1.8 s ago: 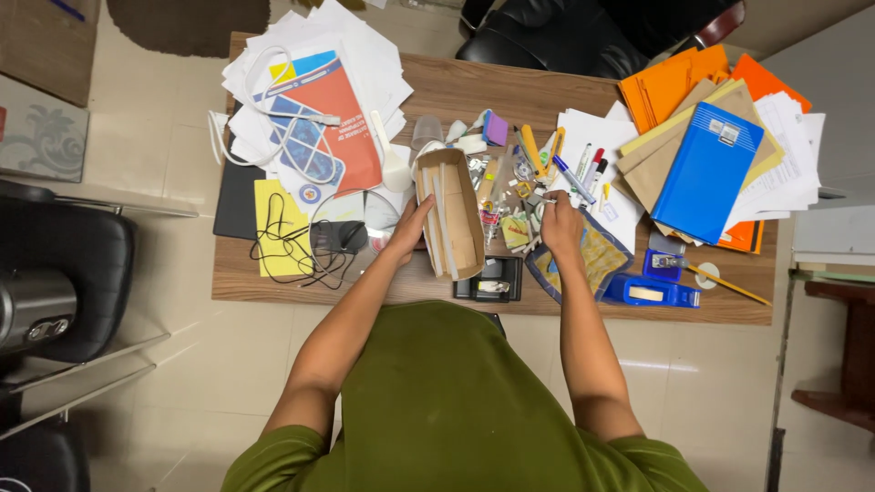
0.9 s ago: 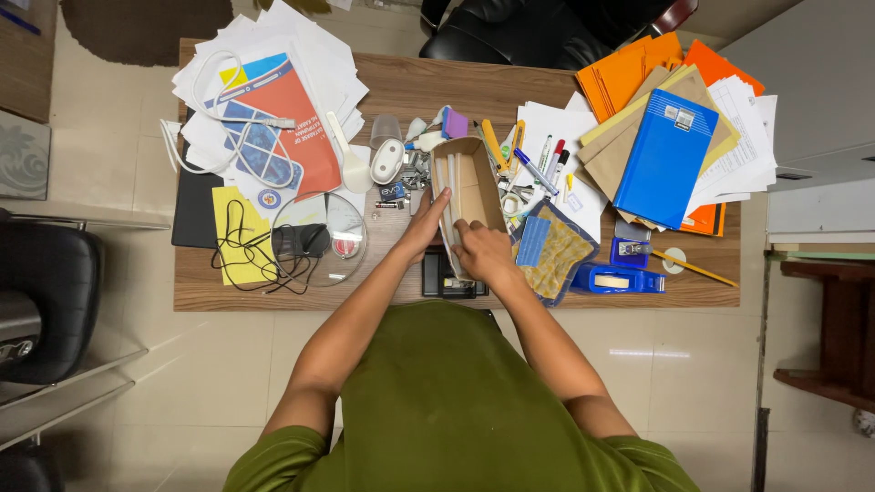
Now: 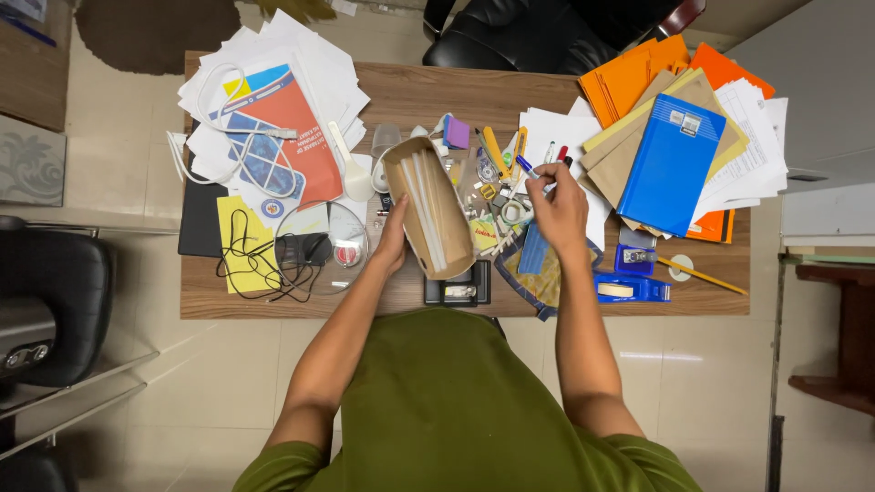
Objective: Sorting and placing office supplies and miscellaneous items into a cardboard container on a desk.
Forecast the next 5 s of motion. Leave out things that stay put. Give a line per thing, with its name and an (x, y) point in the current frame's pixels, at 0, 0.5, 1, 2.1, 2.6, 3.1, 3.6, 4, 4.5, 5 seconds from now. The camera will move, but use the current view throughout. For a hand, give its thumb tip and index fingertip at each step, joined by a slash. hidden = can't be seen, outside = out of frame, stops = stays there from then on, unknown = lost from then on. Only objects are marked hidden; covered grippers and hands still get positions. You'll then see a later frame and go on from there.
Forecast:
brown cardboard box: (428, 208) (405, 216) (407, 230) (403, 238) (406, 226) (417, 224) (386, 233) (382, 245) (383, 234) (398, 218)
thin green pencil: hidden hidden hidden (505, 198) (466, 213) (417, 200) (392, 216) (386, 226) (387, 216) (394, 210)
translucent glue stick: hidden hidden hidden hidden hidden hidden (479, 178) (475, 172) (501, 148) (400, 207)
left hand: (404, 197)/(413, 193) (380, 210)/(388, 204) (382, 227)/(381, 223) (377, 234)/(373, 228) (381, 218)/(373, 210) (398, 217)/(380, 209) (360, 225)/(352, 219) (355, 239)/(345, 231) (357, 229)/(344, 222) (380, 205)/(365, 196)
right hand: (529, 181)/(539, 173) (503, 173)/(504, 167) (493, 161)/(506, 148) (490, 180)/(504, 168) (462, 209)/(472, 200) (425, 234)/(439, 216) (477, 190)/(480, 185) (470, 178)/(478, 172) (484, 165)/(496, 155) (402, 228)/(408, 180)

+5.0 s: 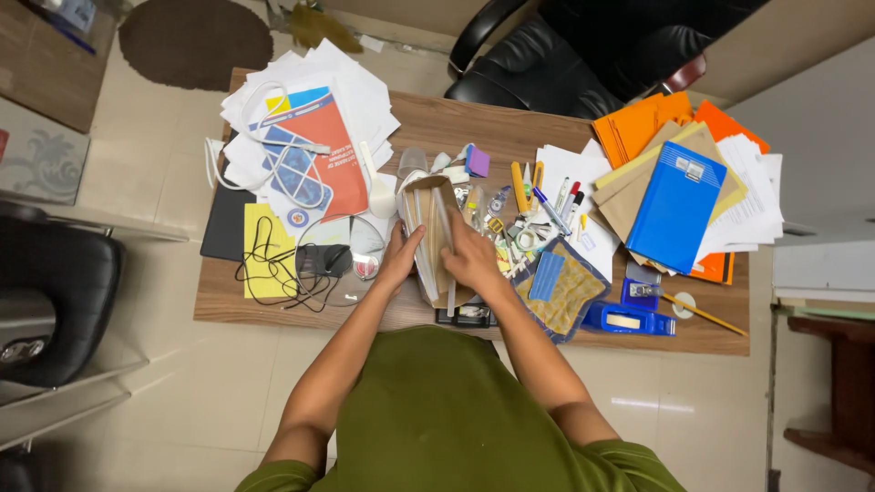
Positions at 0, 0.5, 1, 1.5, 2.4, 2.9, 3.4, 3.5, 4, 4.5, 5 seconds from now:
brown cardboard box: (435, 241) (444, 241) (436, 233) (446, 232) (443, 247) (432, 248) (401, 254) (395, 256) (389, 254) (373, 260) (413, 243)
thin green pencil: (432, 233) (439, 227) (445, 222) (455, 220) (450, 233) (439, 232) (407, 239) (402, 241) (399, 240) (384, 247) (405, 243)
translucent glue stick: (444, 230) (430, 254) hidden hidden hidden hidden hidden hidden hidden hidden hidden
translucent glue stick: hidden hidden hidden hidden hidden hidden hidden hidden (482, 219) (499, 210) (427, 221)
left hand: (422, 227)/(403, 219) (426, 226)/(413, 215) (417, 218)/(403, 212) (428, 220)/(411, 217) (423, 243)/(410, 240) (411, 243)/(397, 238) (376, 248)/(366, 242) (370, 249)/(361, 243) (366, 244)/(353, 236) (350, 248)/(337, 241) (395, 229)/(378, 221)
right hand: (445, 249)/(454, 205) (422, 236)/(426, 215) (521, 209)/(529, 200) (517, 219)/(515, 209) (490, 211)/(492, 187) (491, 211)/(500, 194) (470, 208)/(482, 192) (468, 218)/(490, 198) (474, 224)/(488, 214) (494, 217)/(505, 215) (435, 235)/(434, 219)

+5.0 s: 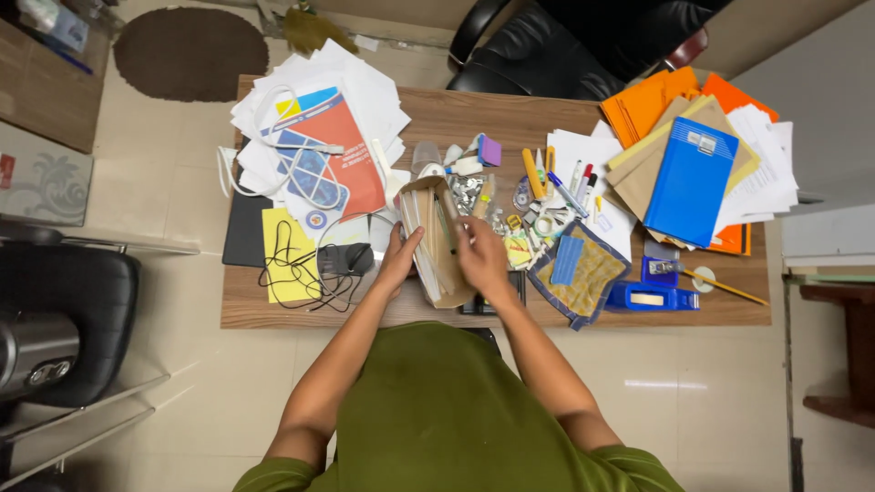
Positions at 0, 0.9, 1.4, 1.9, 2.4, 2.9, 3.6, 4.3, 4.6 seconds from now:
brown cardboard box: (436, 242) (455, 245) (449, 241) (449, 246) (427, 237) (391, 261) (403, 239) (432, 235) (435, 232)
thin green pencil: (428, 242) (463, 232) hidden hidden hidden hidden hidden hidden hidden
clear plastic packet of wooden sticks: (481, 205) (481, 205) (481, 205) (481, 205) (481, 205) (461, 231) (549, 236) (432, 239) (429, 225)
left hand: (420, 229)/(399, 223) (436, 234)/(419, 227) (431, 237)/(418, 232) (428, 244)/(422, 242) (398, 238)/(414, 230) (362, 259)/(378, 250) (377, 227)/(394, 223) (411, 224)/(392, 216) (413, 227)/(393, 216)
right hand: (461, 233)/(460, 217) (531, 228)/(532, 225) (529, 235)/(526, 230) (524, 255)/(520, 239) (515, 235)/(519, 229) (462, 229)/(469, 229) (547, 230)/(552, 238) (433, 240)/(441, 233) (431, 231)/(437, 219)

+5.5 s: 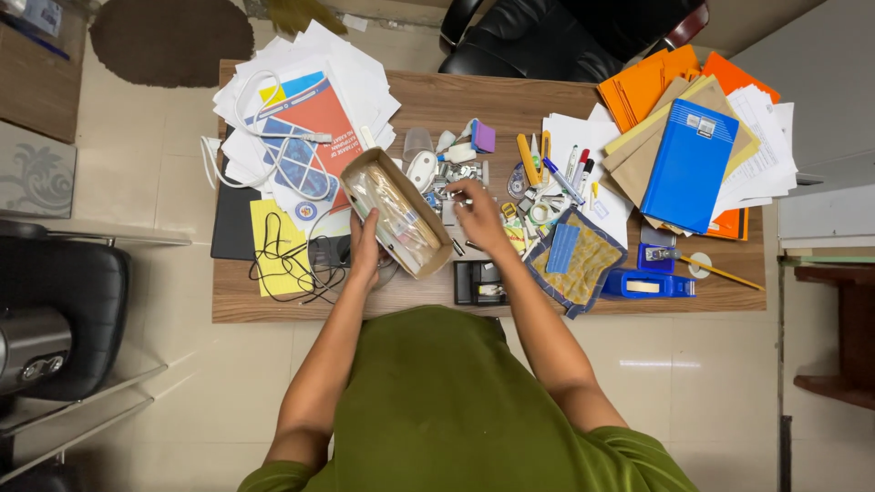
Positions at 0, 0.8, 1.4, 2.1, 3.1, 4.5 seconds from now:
brown cardboard box: (396, 215) (373, 220) (376, 217) (427, 246) (435, 257) (435, 261)
clear plastic packet of wooden sticks: (398, 216) (376, 220) (378, 218) (428, 248) (441, 253) (437, 247)
small metal clips: hidden (451, 214) (456, 235) (540, 255) hidden hidden
left hand: (373, 211)/(360, 201) (349, 217)/(339, 209) (351, 214)/(345, 209) (413, 231)/(402, 221) (444, 245)/(438, 220) (497, 266)/(498, 250)
right hand: (455, 204)/(449, 188) (446, 217)/(451, 202) (461, 227)/(456, 220) (534, 263)/(541, 245) (520, 266)/(519, 244) (557, 242)/(577, 225)

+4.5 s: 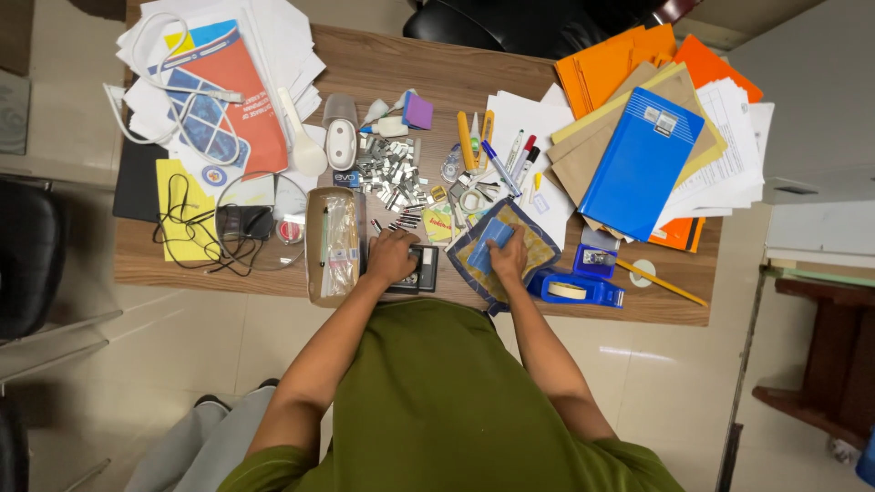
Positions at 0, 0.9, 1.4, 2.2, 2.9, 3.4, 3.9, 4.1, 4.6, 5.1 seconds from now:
brown cardboard box: (335, 246) (335, 246) (335, 246) (335, 246) (335, 246) (335, 246) (335, 246) (342, 245) (338, 232) (350, 231)
clear plastic packet of wooden sticks: (340, 247) (340, 247) (340, 247) (340, 247) (340, 247) (340, 247) (340, 247) (337, 223) (338, 232) (350, 231)
blue plastic strips: (489, 246) (351, 241) (371, 224) (367, 224) hidden hidden hidden hidden hidden hidden
left hand: (411, 257)/(416, 240) (352, 246)/(355, 227) (379, 227)/(382, 217) (371, 229)/(375, 218) (363, 243)/(366, 227) (364, 243)/(365, 236) (363, 248)/(365, 236) (351, 246)/(355, 236) (270, 222)/(270, 212) (270, 222)/(272, 211)
right hand: (487, 240)/(512, 225) (343, 236)/(355, 207) (363, 233)/(368, 214) (366, 231)/(369, 208) (366, 247)/(375, 224) (391, 264)/(393, 243) (395, 257)/(397, 245) (368, 246)/(380, 228) (358, 225)/(367, 209) (369, 224)/(378, 209)

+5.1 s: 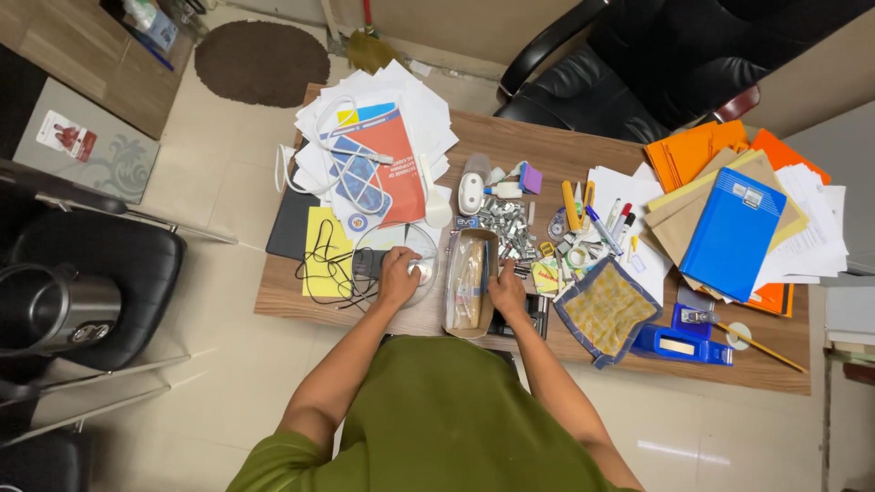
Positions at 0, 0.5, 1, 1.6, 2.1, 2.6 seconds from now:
small white eraser: (413, 267) (406, 270) (436, 283) hidden hidden hidden
left hand: (416, 269)/(419, 260) (409, 279)/(401, 256) (440, 291)/(435, 274) (504, 275)/(508, 262) (599, 302)/(606, 291) (597, 319)/(598, 307)
right hand: (495, 274)/(503, 261) (511, 280)/(519, 267) (529, 278)/(535, 266) (581, 291)/(592, 283) (629, 316)/(649, 300) (629, 299)/(639, 285)

